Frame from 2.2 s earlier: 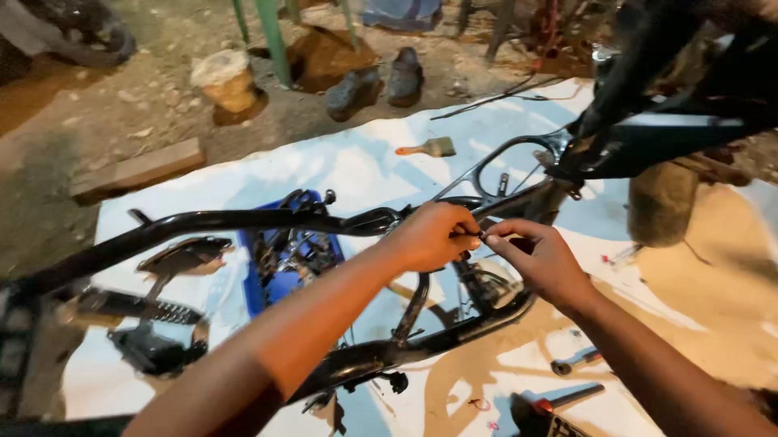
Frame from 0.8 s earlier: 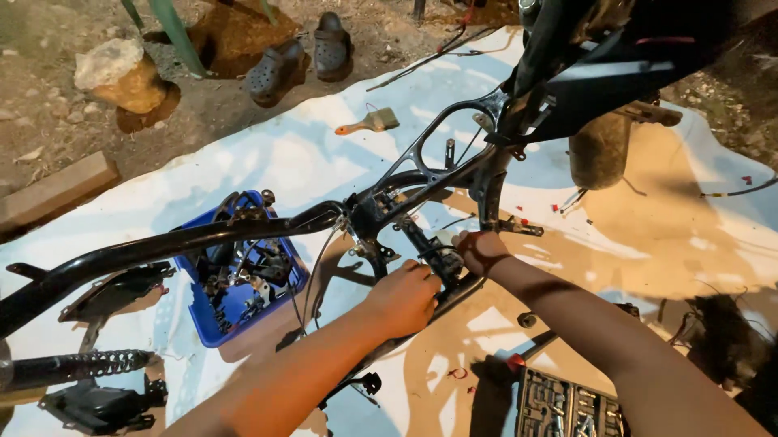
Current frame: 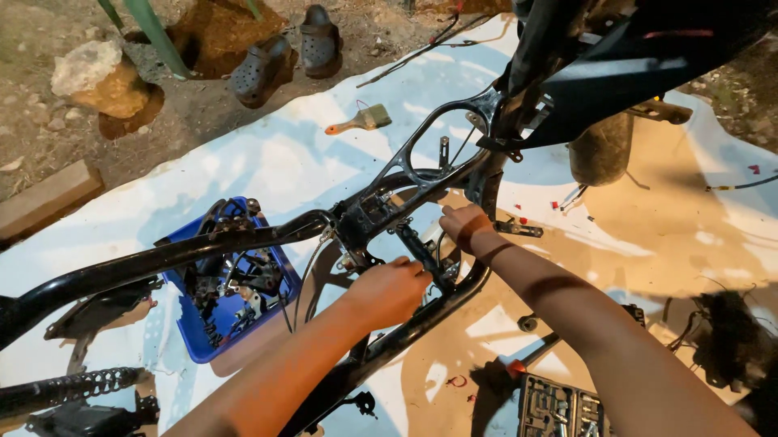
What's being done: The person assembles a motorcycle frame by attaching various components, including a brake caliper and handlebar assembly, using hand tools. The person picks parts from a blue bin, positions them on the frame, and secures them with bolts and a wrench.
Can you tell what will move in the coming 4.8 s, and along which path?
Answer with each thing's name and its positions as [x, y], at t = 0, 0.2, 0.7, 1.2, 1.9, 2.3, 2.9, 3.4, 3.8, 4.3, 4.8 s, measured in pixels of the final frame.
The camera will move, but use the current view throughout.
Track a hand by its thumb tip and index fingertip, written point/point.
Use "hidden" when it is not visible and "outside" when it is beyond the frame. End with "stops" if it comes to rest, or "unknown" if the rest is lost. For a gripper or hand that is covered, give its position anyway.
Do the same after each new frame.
left hand: [414, 305]/[416, 300] [411, 307]/[415, 301] [415, 304]/[414, 300] [418, 303]/[417, 301] [422, 304]/[422, 301] [407, 310]/[412, 292] [356, 387]/[373, 335] [402, 341]/[357, 292] [397, 273]/[381, 280] [401, 287]/[379, 289] [402, 287]/[381, 287]
right hand: [454, 226]/[453, 227] [453, 227]/[451, 225] [450, 238]/[451, 226] [451, 227]/[445, 224] [451, 245]/[447, 227] [449, 244]/[445, 227] [443, 251]/[439, 230] [468, 218]/[468, 205] [468, 140]/[479, 128] [473, 140]/[494, 117] [473, 141]/[487, 124]

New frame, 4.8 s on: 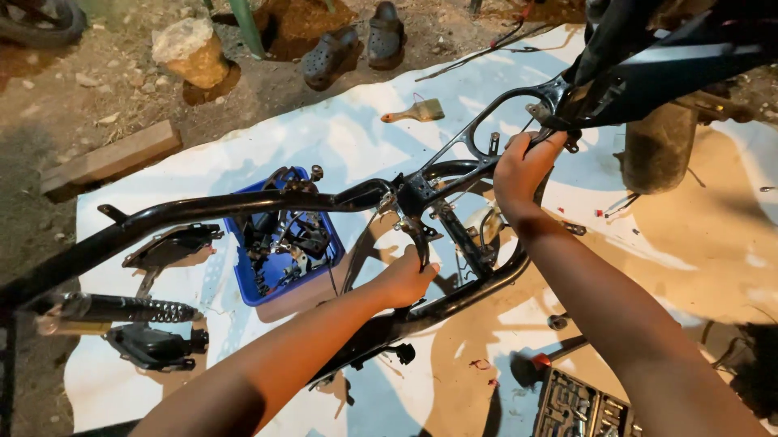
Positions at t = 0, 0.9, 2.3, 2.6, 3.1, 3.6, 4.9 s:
black motorcycle frame: [411, 194] [403, 198] [398, 181] stops
whitish plastic reservoir with hose: [484, 226] [484, 226] [484, 226] [484, 232] [480, 225] [488, 243] [554, 294]
left hand: [439, 267]/[418, 266] [340, 357]/[356, 323] [336, 324]/[344, 278] [331, 323]/[338, 279] [329, 323]/[331, 286] [327, 324]/[333, 284] [328, 320]/[329, 278]
right hand: [527, 134]/[544, 119] [528, 126]/[524, 124] [530, 265]/[532, 267] [495, 230]/[470, 242] [480, 232]/[459, 239] [485, 256]/[471, 250] [562, 295]/[544, 278]

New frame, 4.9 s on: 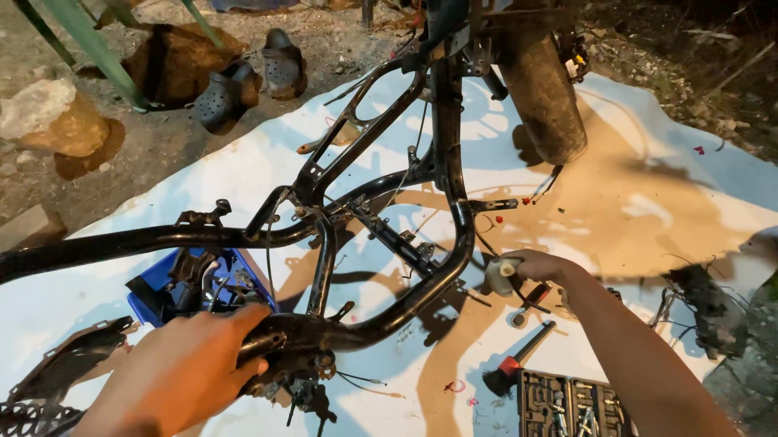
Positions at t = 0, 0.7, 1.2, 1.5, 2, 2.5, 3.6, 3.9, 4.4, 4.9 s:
black motorcycle frame: [310, 188] [325, 221] [329, 227] [335, 228] [330, 230] [331, 230] [327, 230] stops
whitish plastic reservoir with hose: [502, 277] [494, 293] [482, 288] stops
left hand: [259, 368]/[255, 319] [271, 403]/[290, 360] [277, 397]/[294, 365] [300, 407]/[308, 367] [293, 400]/[300, 377] [306, 407]/[299, 381] [337, 395]/[314, 368] [314, 360]/[312, 356] [314, 359]/[314, 351] [327, 382]/[317, 357]
right hand: [512, 277]/[492, 265] [494, 281]/[498, 287] [473, 232]/[467, 230] [477, 234]/[472, 232] [476, 239]/[479, 243] [477, 240]/[478, 247] [475, 234]/[473, 244] [469, 236]/[471, 247] [474, 242]/[472, 241] [472, 237]/[467, 238]

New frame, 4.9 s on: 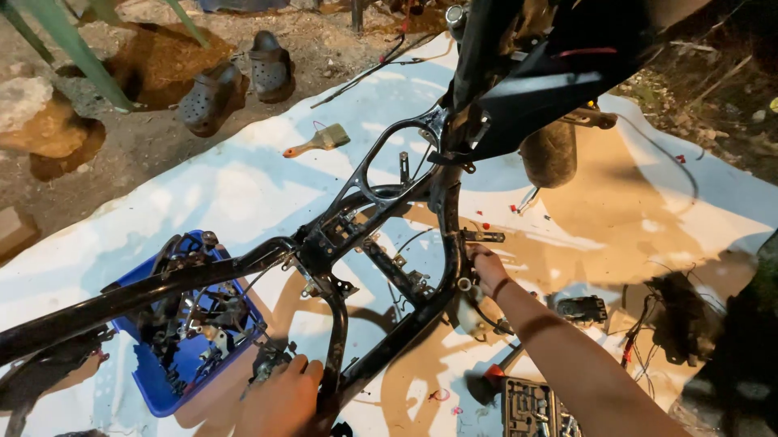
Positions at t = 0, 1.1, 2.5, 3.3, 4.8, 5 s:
long metal bolt: hidden hidden [521, 276] [441, 321] [421, 349] [303, 356]
left hand: [320, 410]/[308, 383] [318, 409]/[311, 380] [395, 386]/[381, 367] [438, 337]/[427, 330] [432, 374]/[421, 351] [323, 367]/[320, 354]
right hand: [467, 249]/[462, 251] [468, 247]/[460, 243] [528, 253]/[523, 248] [454, 302]/[444, 297] [495, 326]/[469, 338] [444, 308]/[390, 373]

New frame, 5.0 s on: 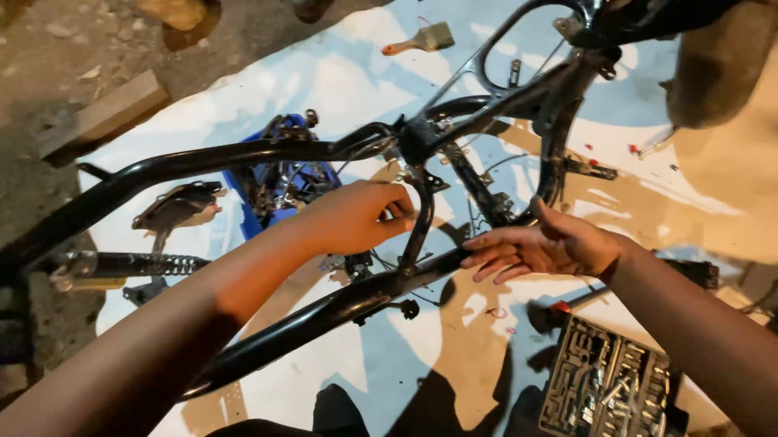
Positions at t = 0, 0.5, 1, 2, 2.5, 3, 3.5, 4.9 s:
blue plastic bin of parts: [282, 180] [282, 180] [288, 192] [305, 208] stops
left hand: [410, 226]/[406, 218] [267, 246]/[254, 240] [263, 277]/[271, 260] [301, 277]/[301, 272] [262, 247]/[274, 228] [259, 239]/[267, 228] [253, 232]/[255, 226] [340, 281]/[315, 266]
right hand: [543, 193]/[469, 248] [337, 187]/[328, 242] [332, 255]/[324, 235] [341, 244]/[334, 240] [292, 218]/[283, 204] [300, 227]/[291, 219] [303, 227]/[298, 220] [658, 153]/[652, 149]

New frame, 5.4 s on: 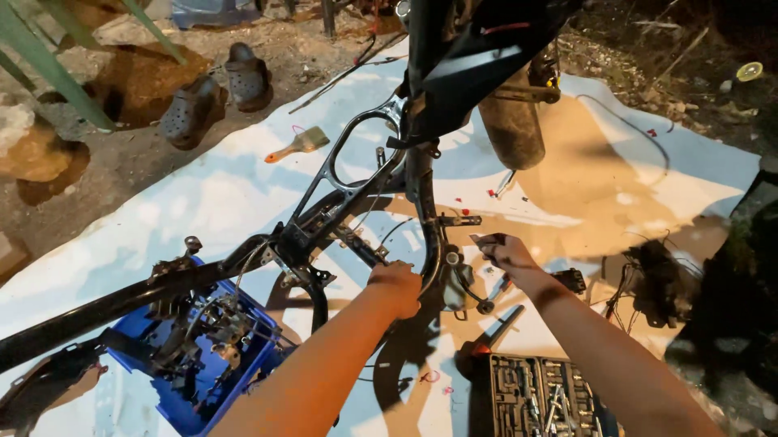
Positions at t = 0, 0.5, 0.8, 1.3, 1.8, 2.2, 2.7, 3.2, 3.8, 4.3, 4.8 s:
whitish plastic reservoir with hose: [457, 283] [457, 283] [457, 283] [457, 283] [482, 280] [483, 287] [482, 290] [484, 293] [473, 301] [460, 306] [459, 306]
small silver bolt: [478, 239] [453, 240] [453, 240] [463, 244] hidden hidden hidden hidden hidden hidden hidden
left hand: [418, 304]/[409, 287] [434, 282]/[420, 265] [437, 280]/[422, 263] [437, 281]/[422, 265] [481, 263]/[456, 235] [464, 245]/[464, 259] [455, 248]/[470, 263] [462, 267]/[459, 260] [450, 259]/[459, 267] [443, 256]/[450, 266] [444, 257]/[450, 267]
right hand: [485, 247]/[481, 241] [454, 242]/[454, 240] [455, 243]/[455, 240] [464, 249]/[461, 242] [479, 255]/[477, 252] [491, 253]/[491, 250] [489, 250]/[488, 243] [480, 244]/[475, 235] [470, 250]/[464, 239] [459, 245]/[458, 239] [457, 248]/[457, 241]

